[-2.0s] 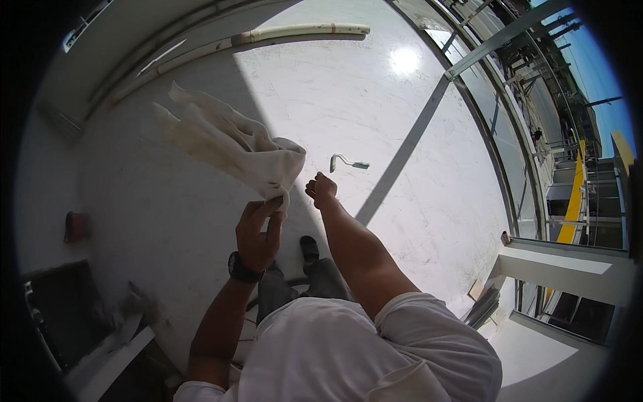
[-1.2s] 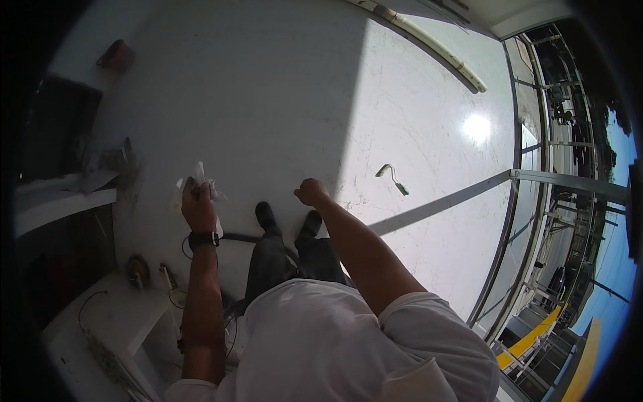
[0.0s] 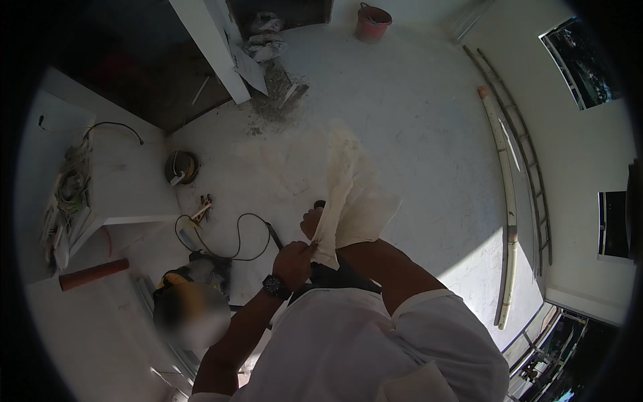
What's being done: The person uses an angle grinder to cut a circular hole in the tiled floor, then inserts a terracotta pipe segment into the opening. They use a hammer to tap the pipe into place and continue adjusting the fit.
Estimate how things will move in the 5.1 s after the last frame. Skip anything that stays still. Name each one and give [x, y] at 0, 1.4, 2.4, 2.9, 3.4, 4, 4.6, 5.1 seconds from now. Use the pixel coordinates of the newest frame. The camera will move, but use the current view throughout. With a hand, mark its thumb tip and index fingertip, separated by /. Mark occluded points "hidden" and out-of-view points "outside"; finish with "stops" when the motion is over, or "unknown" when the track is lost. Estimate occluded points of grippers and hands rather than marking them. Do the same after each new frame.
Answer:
white cloth rag: [352, 201] [157, 101] [207, 43] [118, 40] [212, 74] [179, 64] [159, 31] [164, 4]
left hand: [289, 249]/[289, 244] [150, 116]/[154, 121] [204, 211]/[210, 219] [155, 155]/[161, 162] [169, 189]/[171, 191] [146, 129]/[150, 134] [147, 72]/[150, 78] [144, 52]/[145, 58]
right hand: [311, 233]/[310, 227] [173, 109]/[159, 106] [200, 61]/[203, 62] [130, 14]/[133, 15] [199, 79]/[204, 80] [184, 53]/[188, 56] [162, 22]/[163, 25] outside

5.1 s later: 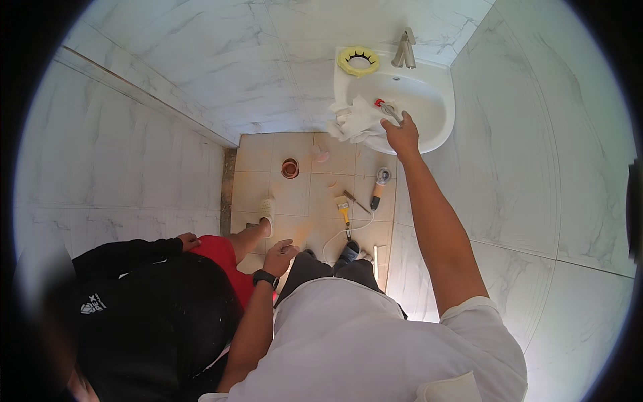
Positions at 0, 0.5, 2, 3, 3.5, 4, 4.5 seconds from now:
yellow angle grinder: [380, 187] [380, 187] [380, 187] [379, 189] [384, 187] [345, 195] [287, 182]
terracotta-colored pipe segment: [290, 168] [290, 168] [290, 168] [291, 170] [287, 169] [254, 167] [254, 166]
left hand: [295, 247]/[290, 242] [268, 214]/[267, 216] [202, 153]/[203, 148] [290, 182]/[295, 163] [284, 178]/[290, 162] [253, 176]/[255, 156] [278, 189]/[282, 189]
right hand: [381, 120]/[395, 114] [382, 259]/[389, 260] [274, 216]/[282, 221] [389, 209]/[404, 215] [391, 201]/[401, 208] [362, 220]/[371, 219] [290, 203]/[297, 203]

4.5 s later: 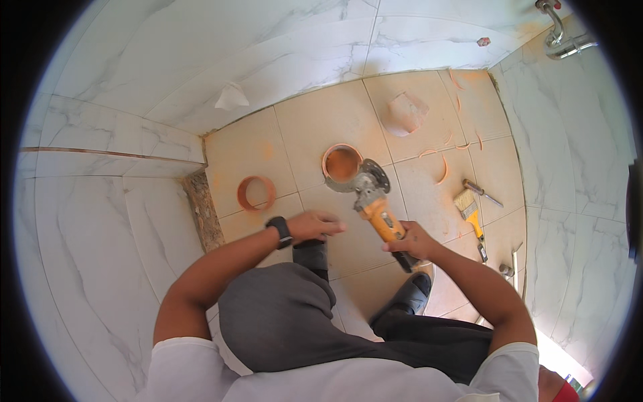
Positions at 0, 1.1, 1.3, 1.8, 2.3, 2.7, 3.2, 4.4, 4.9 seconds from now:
yellow angle grinder: [380, 211] [352, 189] [349, 191] [354, 201] [351, 196] [350, 194] [349, 191] stops
left hand: [342, 227]/[338, 221] [377, 201]/[374, 198] [373, 203]/[369, 199] [373, 218]/[367, 211] [365, 209]/[362, 202] [357, 208]/[359, 203] [359, 205]/[359, 200] stops
right hand: [385, 249]/[388, 238] [367, 254]/[375, 223] [365, 268]/[379, 226] [353, 253]/[372, 225] [348, 241]/[363, 226] [347, 238]/[362, 223] [347, 233]/[360, 222] stops

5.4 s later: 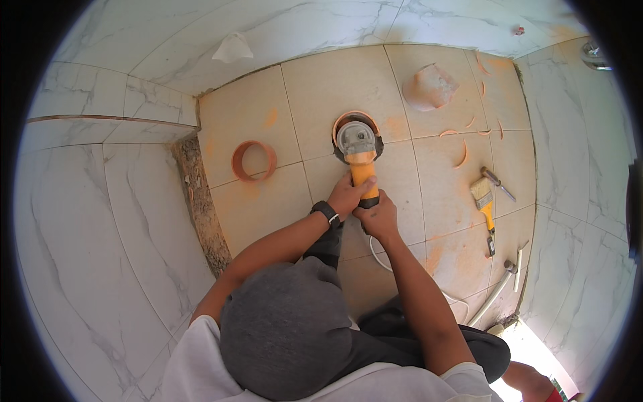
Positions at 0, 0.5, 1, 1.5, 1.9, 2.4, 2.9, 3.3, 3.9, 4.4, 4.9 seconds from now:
right hand: [355, 207]/[369, 198] [355, 207]/[368, 198] [356, 208]/[369, 199] [359, 208]/[371, 198] [361, 208]/[373, 197] [365, 208]/[375, 196] [369, 206]/[378, 194] stops

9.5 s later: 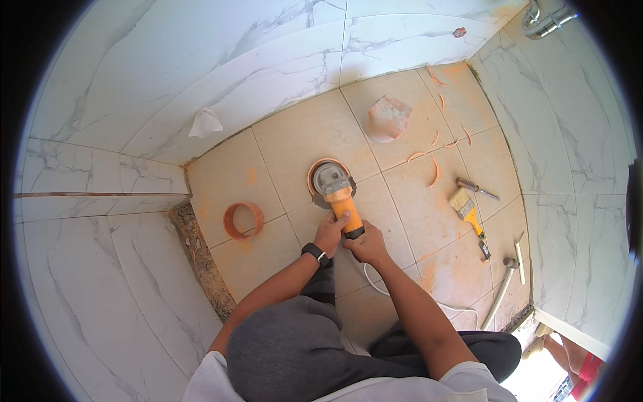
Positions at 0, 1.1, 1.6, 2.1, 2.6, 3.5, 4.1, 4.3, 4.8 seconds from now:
yellow angle grinder: [341, 200] [340, 198] [340, 198] [338, 197] [338, 197] [340, 199] [342, 213] [349, 216] [355, 187]
left hand: [347, 211]/[350, 207] [345, 208]/[349, 204] [344, 207]/[349, 205] [343, 207]/[348, 203] [340, 206]/[346, 203] [345, 208]/[349, 205] [351, 225]/[353, 219] [359, 230]/[361, 219] [377, 202]/[372, 191]
right hand: [346, 243]/[355, 231] [346, 240]/[355, 230] [344, 238]/[355, 228] [345, 238]/[354, 228] [341, 238]/[352, 229] [346, 240]/[354, 230] [354, 256]/[364, 241] [362, 258]/[372, 238] [368, 236]/[376, 214]

